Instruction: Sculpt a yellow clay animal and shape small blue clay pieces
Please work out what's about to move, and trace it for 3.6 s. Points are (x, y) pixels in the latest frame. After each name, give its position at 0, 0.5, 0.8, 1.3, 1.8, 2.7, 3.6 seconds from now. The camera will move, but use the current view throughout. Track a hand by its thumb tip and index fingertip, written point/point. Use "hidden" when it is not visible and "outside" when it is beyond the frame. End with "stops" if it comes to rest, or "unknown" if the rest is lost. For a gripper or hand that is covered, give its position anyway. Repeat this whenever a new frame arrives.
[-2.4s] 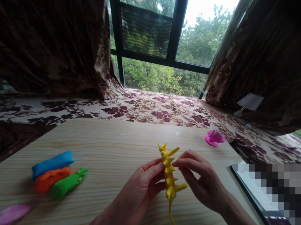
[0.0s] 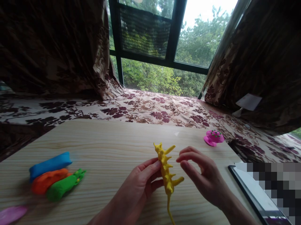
yellow clay animal: (166, 171) (166, 169) (165, 167) (166, 168) (162, 159) (213, 174) outside
left hand: (163, 161)/(171, 157) (163, 161)/(170, 154) (161, 160)/(168, 153) (161, 161)/(167, 157) (162, 162)/(164, 159) (159, 167)/(159, 163) (157, 173)/(155, 163)
right hand: (183, 164)/(179, 166) (175, 172)/(172, 177) (179, 162)/(173, 165) (191, 154)/(186, 150) (169, 171)/(167, 165) (225, 171)/(218, 163) outside/(279, 216)

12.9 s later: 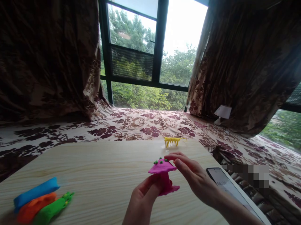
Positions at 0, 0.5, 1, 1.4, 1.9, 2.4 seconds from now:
pink clay mushroom with green dots: (163, 174) (162, 175) (165, 178) (165, 180) (167, 182) (161, 173)
left hand: (165, 177)/(167, 175) (160, 174)/(166, 173) (170, 177)/(170, 175) (168, 181)/(169, 179) (171, 182)/(168, 174) (161, 173)/(164, 167)
right hand: (177, 161)/(166, 158) (176, 155)/(165, 159) (177, 155)/(168, 158) (176, 159)/(169, 170) (179, 156)/(170, 168) (184, 159)/(179, 159)

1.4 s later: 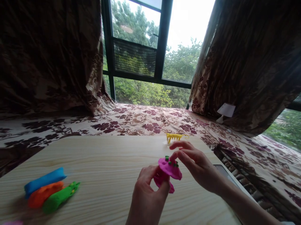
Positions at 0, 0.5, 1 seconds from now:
pink clay mushroom with green dots: (168, 173) (170, 175) (164, 167)
left hand: (170, 174)/(172, 173) (174, 176)/(170, 168) (164, 167)/(167, 162)
right hand: (179, 154)/(172, 164) (183, 150)/(173, 162) (188, 154)/(182, 154)

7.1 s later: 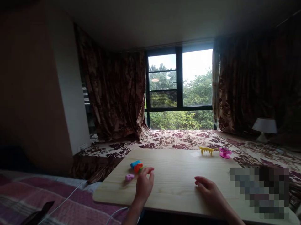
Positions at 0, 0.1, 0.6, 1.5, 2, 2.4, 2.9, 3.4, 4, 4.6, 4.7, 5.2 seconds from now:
blue clay piece: (135, 164) (135, 164) (135, 164) (180, 169) (189, 178) (185, 175) (184, 173) (182, 173) (184, 175) (180, 174) (179, 171) (180, 174)
left hand: (154, 169)/(153, 166) (144, 164)/(142, 161) unknown
right hand: (198, 182)/(194, 178) (197, 183)/(194, 179) (197, 183)/(194, 182) (189, 175)/(187, 169) (189, 170)/(189, 173) (188, 172)/(187, 166) (188, 172)/(186, 166) (190, 170)/(188, 171) (189, 171)/(187, 164) (189, 174)/(184, 168) (191, 171)/(186, 165) (189, 173)/(187, 174)

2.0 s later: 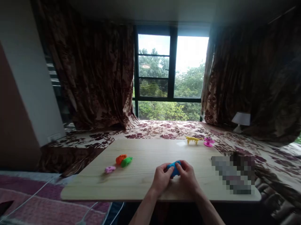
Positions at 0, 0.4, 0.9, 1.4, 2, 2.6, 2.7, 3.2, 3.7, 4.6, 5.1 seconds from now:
blue clay piece: (174, 168) (171, 165) (170, 164) (167, 163) (170, 165) (166, 165) (165, 162) (166, 165) (165, 164) (169, 163) (169, 164)
left hand: (173, 165)/(174, 165) (169, 161)/(172, 162) (166, 160)/(169, 170) (169, 161)/(170, 161) (167, 161)/(170, 160) (168, 161)/(169, 158) (170, 162)/(169, 158) (171, 163)/(171, 160) (168, 161)/(168, 156) unknown
right hand: (176, 162)/(174, 165) (174, 164)/(173, 159) (175, 165)/(173, 158) (176, 162)/(174, 163) (176, 164)/(174, 156) (175, 166)/(171, 161) (177, 164)/(173, 157) (176, 165)/(173, 167) (174, 170)/(169, 164) (172, 171)/(172, 158) (172, 171)/(172, 157)

